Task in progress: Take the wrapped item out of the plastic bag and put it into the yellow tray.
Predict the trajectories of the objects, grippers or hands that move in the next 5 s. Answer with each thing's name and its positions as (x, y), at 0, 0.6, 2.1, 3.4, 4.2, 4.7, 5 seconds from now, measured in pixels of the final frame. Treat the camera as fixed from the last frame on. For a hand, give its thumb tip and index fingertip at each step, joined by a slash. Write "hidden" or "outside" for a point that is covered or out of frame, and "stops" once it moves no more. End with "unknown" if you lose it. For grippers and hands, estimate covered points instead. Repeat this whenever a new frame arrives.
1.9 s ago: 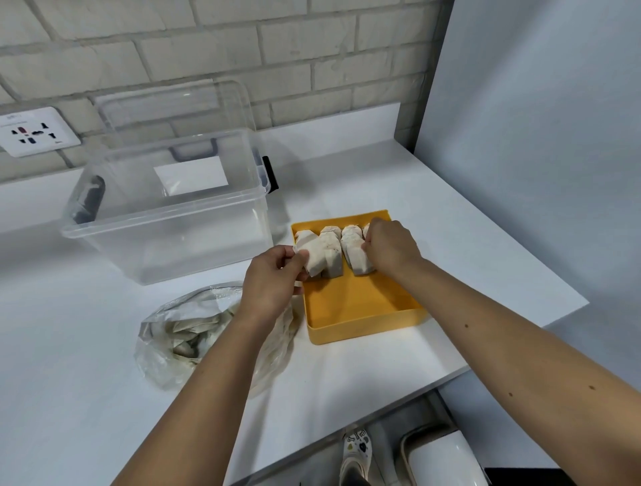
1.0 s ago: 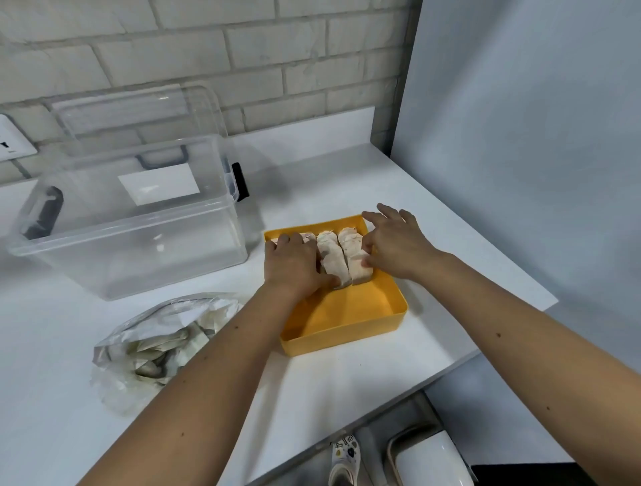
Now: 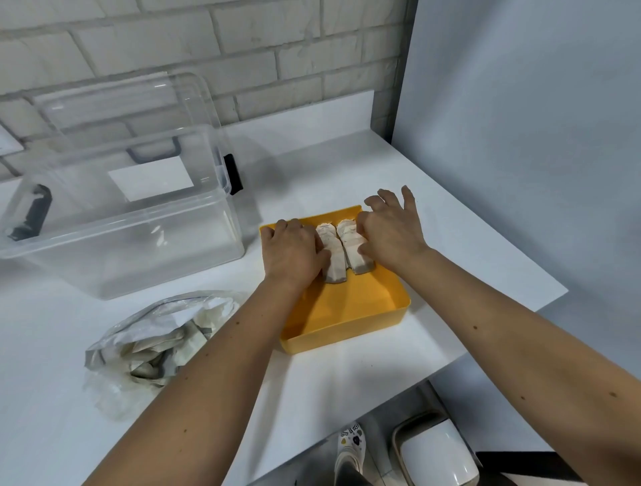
small bunch of white tea bags: hidden hidden (129, 337) (128, 346) (141, 354) (127, 360) (145, 360)
left hand: (326, 242)/(312, 239) (207, 259)/(205, 265) (143, 351)/(162, 360) (121, 354)/(131, 358) (132, 360)/(140, 356) (111, 368)/(126, 364) (130, 370)/(146, 367)
right hand: (362, 241)/(362, 222) (281, 244)/(284, 233) (161, 337)/(160, 330) (160, 324)/(161, 334) (172, 330)/(178, 329) (192, 329)/(192, 339) (156, 309)/(148, 314)

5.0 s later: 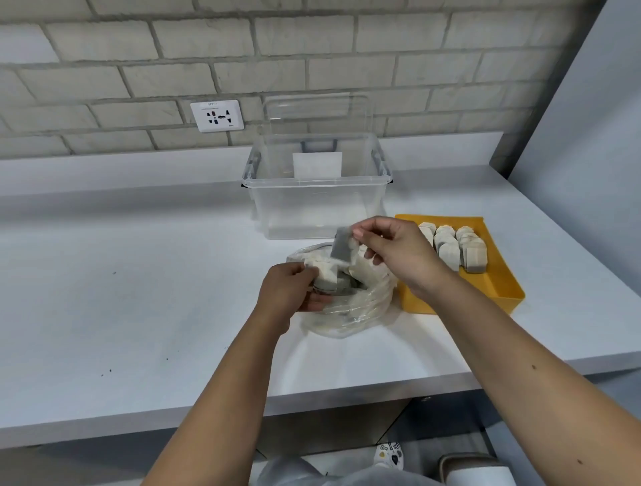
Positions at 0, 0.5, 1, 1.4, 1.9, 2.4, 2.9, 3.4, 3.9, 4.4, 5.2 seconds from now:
small bunch of white tea bags: (322, 272) (320, 265) (316, 270) (319, 268) (325, 272) (320, 273) (318, 269) (351, 250) (372, 249) (374, 253) (385, 242)
white tea bag: hidden hidden hidden hidden hidden (345, 288) (344, 277) (423, 228) (410, 255) stops
left hand: (313, 274)/(319, 278) (317, 270)/(318, 274) (313, 271)/(315, 274) (314, 271)/(317, 277) (317, 268)/(328, 275) (316, 274)/(318, 275) (315, 270)/(318, 270) (349, 250)/(353, 252) (371, 248)/(375, 248) (376, 250)/(378, 250) (392, 250)/(390, 247)
right hand: (357, 232)/(351, 234) (340, 261)/(336, 261) (344, 298)/(348, 291) (357, 271)/(357, 266) (347, 278)/(330, 269) (352, 285)/(339, 274) (358, 267)/(352, 267) (434, 226)/(433, 222) (410, 251)/(413, 243) (408, 240)/(412, 227) (424, 216)/(432, 216)

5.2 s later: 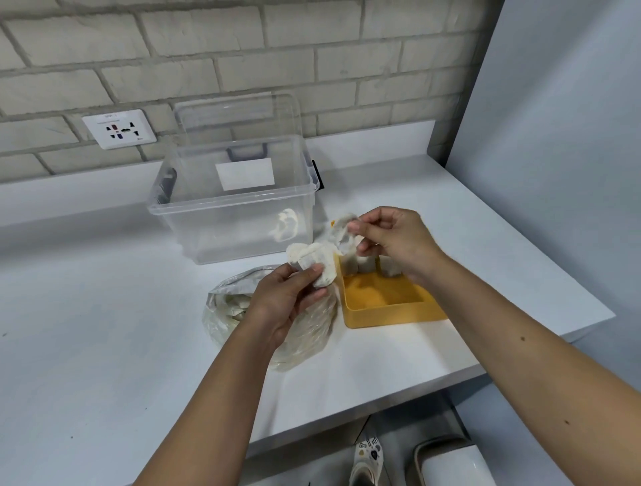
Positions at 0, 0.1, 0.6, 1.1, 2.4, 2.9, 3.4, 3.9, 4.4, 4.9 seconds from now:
small bunch of white tea bags: (314, 261) (306, 261) (310, 260) (313, 261) (336, 249) (340, 250) (342, 253) (359, 235) (345, 255) (347, 256)
white tea bag: (344, 234) (356, 229) (367, 264) (367, 256) hidden (371, 256) stops
white tea bag: hidden hidden hidden hidden (383, 236) (393, 267) (388, 258) stops
white tea bag: hidden hidden hidden hidden hidden hidden hidden (377, 243) (416, 261) (414, 254)
left hand: (322, 269)/(321, 265) (316, 266)/(315, 264) (317, 264)/(315, 260) (318, 265)/(318, 263) (333, 251)/(335, 250) (337, 252)/(338, 250) (341, 254)/(339, 253) (365, 239)/(363, 240) (344, 263)/(348, 260) (347, 265)/(346, 259)
right hand: (351, 229)/(359, 227) (365, 221)/(372, 219) (368, 273)/(369, 258) (363, 259)/(366, 237) (392, 231)/(398, 228) (398, 267)/(400, 261) (391, 255)/(398, 244) (374, 231)/(377, 225) (413, 255)/(416, 252) (419, 242)/(422, 239)

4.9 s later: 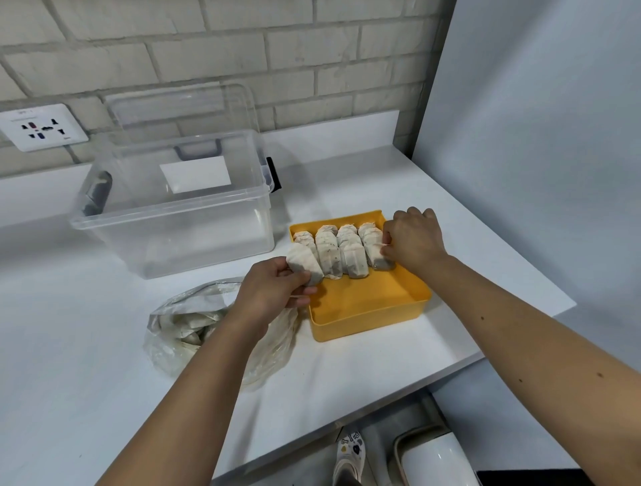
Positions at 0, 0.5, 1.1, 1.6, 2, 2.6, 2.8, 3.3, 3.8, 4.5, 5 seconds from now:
small bunch of white tea bags: (306, 264) (308, 263) (309, 264) (356, 252) hidden hidden hidden (309, 267) stops
left hand: (307, 273)/(306, 266) (304, 263)/(304, 264) (308, 266)/(306, 266) (359, 250)/(353, 252) (364, 265)/(345, 254) (360, 264)/(343, 256) (361, 267)/(345, 258) (297, 246)/(289, 250) (200, 329)/(206, 327) (200, 337)/(204, 326) (207, 328)/(215, 318)
right hand: (385, 241)/(388, 237) (383, 237)/(383, 221) (371, 254)/(381, 241) (357, 243)/(361, 232) (377, 248)/(381, 242) (377, 242)/(381, 236) (385, 248)/(384, 235) (378, 236)/(378, 219) (262, 305)/(259, 301) (231, 323)/(238, 323) (237, 316)/(238, 311)

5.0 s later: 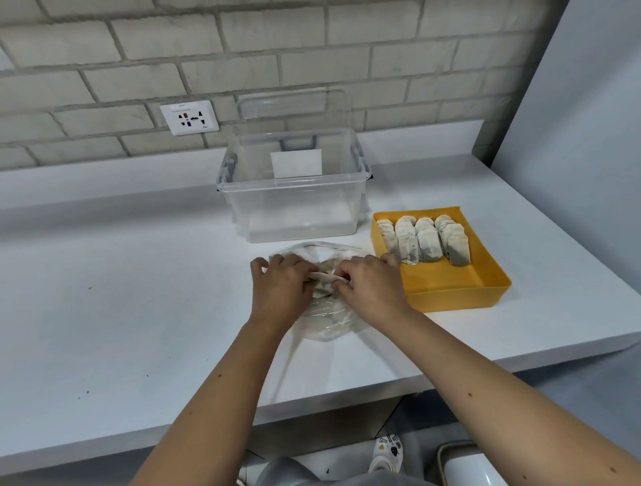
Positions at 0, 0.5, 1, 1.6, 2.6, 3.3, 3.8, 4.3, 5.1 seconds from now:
small bunch of white tea bags: hidden (312, 262) (303, 246) (295, 259) (303, 267) (298, 264) (292, 266) (320, 262) (364, 255)
white tea bag: hidden hidden hidden hidden hidden hidden hidden (342, 270) (412, 259)
left hand: (305, 283)/(312, 276) (304, 260)/(300, 264) (306, 253)/(311, 259) (290, 255)/(289, 255) (297, 267)/(298, 266) (290, 263)/(293, 262) (283, 266)/(285, 266) (330, 266)/(337, 269) (358, 251)/(362, 251)
right hand: (334, 274)/(333, 272) (346, 262)/(355, 268) (329, 262)/(329, 268) (341, 267)/(337, 266) (338, 262)/(345, 262) (334, 263)/(331, 265) (324, 282)/(324, 278) (346, 255)/(346, 259) (418, 255)/(418, 254)

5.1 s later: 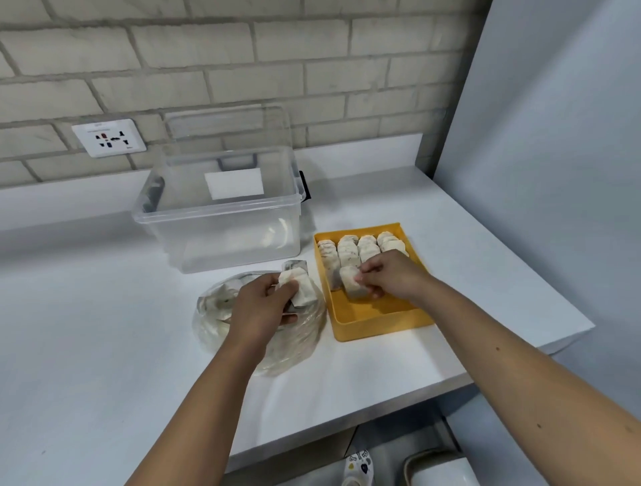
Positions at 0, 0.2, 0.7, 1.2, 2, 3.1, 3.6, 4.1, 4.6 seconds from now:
small bunch of white tea bags: (298, 285) (302, 286) (299, 290) (306, 283) (299, 292) (303, 290) (321, 297) (320, 294) (321, 292)
white tea bag: (354, 282) (339, 284) (335, 279) stops
white tea bag: hidden hidden hidden hidden (365, 266) (353, 271) stops
white tea bag: hidden hidden hidden hidden hidden hidden (323, 301) (349, 257) (378, 282)
left hand: (292, 281)/(296, 281) (295, 284)/(299, 283) (293, 288)/(297, 285) (298, 277)/(306, 281) (294, 284)/(302, 286) (300, 284)/(306, 283) (317, 293)/(326, 287) (311, 287)/(318, 288) (311, 280)/(317, 281)
right hand: (357, 278)/(358, 276) (343, 280)/(343, 279) (339, 275)/(341, 271) (316, 269)/(319, 264) (370, 260)/(377, 257) (352, 253)/(361, 247) (318, 284)/(318, 279) (359, 244)/(361, 246) (383, 272)/(385, 270)

